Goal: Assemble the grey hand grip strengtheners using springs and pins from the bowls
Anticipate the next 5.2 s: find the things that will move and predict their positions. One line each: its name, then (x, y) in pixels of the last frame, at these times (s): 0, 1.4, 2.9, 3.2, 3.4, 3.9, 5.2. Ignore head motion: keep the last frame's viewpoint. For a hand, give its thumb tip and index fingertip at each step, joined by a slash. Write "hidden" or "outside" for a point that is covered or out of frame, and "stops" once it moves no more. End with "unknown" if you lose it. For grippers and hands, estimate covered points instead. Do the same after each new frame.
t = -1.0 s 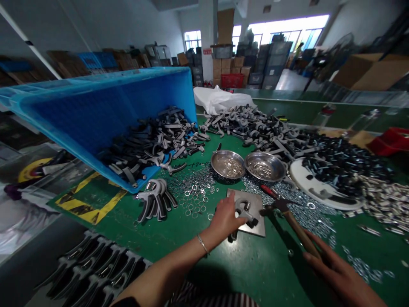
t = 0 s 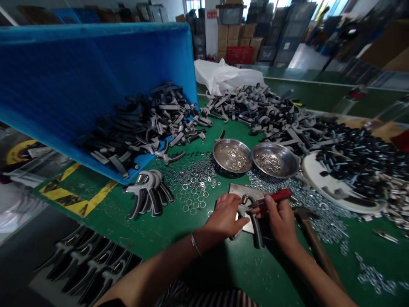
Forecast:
left hand: (248, 219)/(246, 204) (248, 218)/(244, 203) (238, 163)/(240, 161) (235, 161)/(235, 162) (235, 161)/(236, 161) (248, 205)/(245, 205) (237, 210)/(245, 203)
right hand: (267, 197)/(267, 201) (265, 199)/(265, 200) (245, 160)/(248, 161) (239, 161)/(241, 160) (243, 155)/(240, 156) (256, 212)/(254, 214) (259, 223)/(246, 213)

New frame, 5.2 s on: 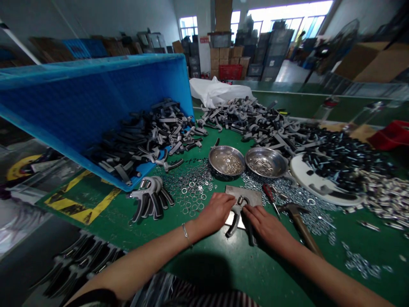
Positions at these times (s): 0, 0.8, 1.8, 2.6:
wooden-handled claw hammer: (304, 230) (301, 226) (286, 221) (294, 223)
right hand: (253, 219)/(240, 210) (301, 237)/(305, 233) (288, 226)/(279, 237) (293, 229)/(283, 237)

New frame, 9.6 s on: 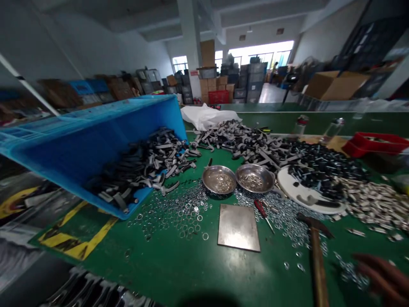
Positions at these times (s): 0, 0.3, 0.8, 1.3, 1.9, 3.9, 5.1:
metal coil spring: hidden hidden (289, 224) (234, 229) (235, 231) (255, 222) hidden

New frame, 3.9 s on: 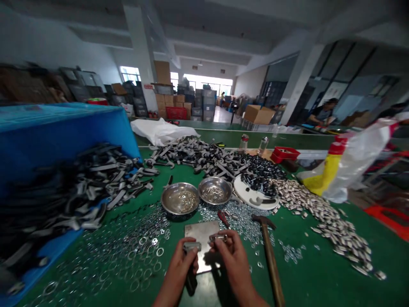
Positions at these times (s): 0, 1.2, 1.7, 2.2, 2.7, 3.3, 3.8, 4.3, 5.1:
grey and black straight grip handle: (192, 249) hidden hidden (148, 255) (186, 257) (197, 244) (191, 233) (194, 261) (192, 274)
metal coil spring: (219, 238) hidden hidden (143, 253) (180, 249) (190, 235) (182, 222) (183, 245) (186, 259)
black adjusting screw knob: hidden hidden hidden hidden hidden hidden (232, 202) (206, 257) (204, 277)
right hand: (214, 242)/(216, 239) (155, 243)/(160, 237) (171, 239)/(176, 234) (178, 239)/(173, 237) (196, 252)/(194, 259) (234, 218)/(225, 214) (231, 201)/(230, 196) (209, 263)/(206, 257) (201, 291)/(206, 287)

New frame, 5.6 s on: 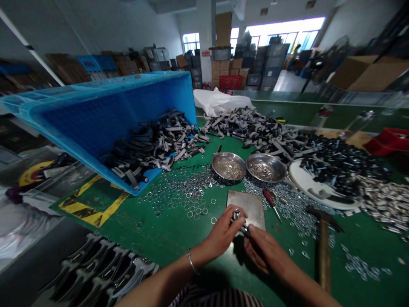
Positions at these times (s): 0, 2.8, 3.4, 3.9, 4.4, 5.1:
wooden-handled claw hammer: (324, 248) (299, 231) (276, 226) (299, 237) stops
grey and black straight grip handle: (242, 226) (243, 211) (242, 212) (239, 208) (250, 197) (251, 242)
metal coil spring: (236, 215) (251, 206) (250, 208) (249, 209) (264, 195) (252, 217)
grey and black hooked grip handle: (219, 149) (219, 149) (219, 149) (219, 149) (213, 150) (230, 232)
left hand: (242, 217)/(244, 219) (245, 201)/(244, 204) (246, 226)/(245, 188) (222, 159)/(224, 152) (210, 150)/(212, 151) (240, 217)/(241, 224)
right hand: (249, 229)/(244, 245) (301, 236)/(294, 232) (282, 226)/(277, 234) (254, 211)/(247, 205) (264, 193)/(261, 194) (249, 222)/(250, 225)

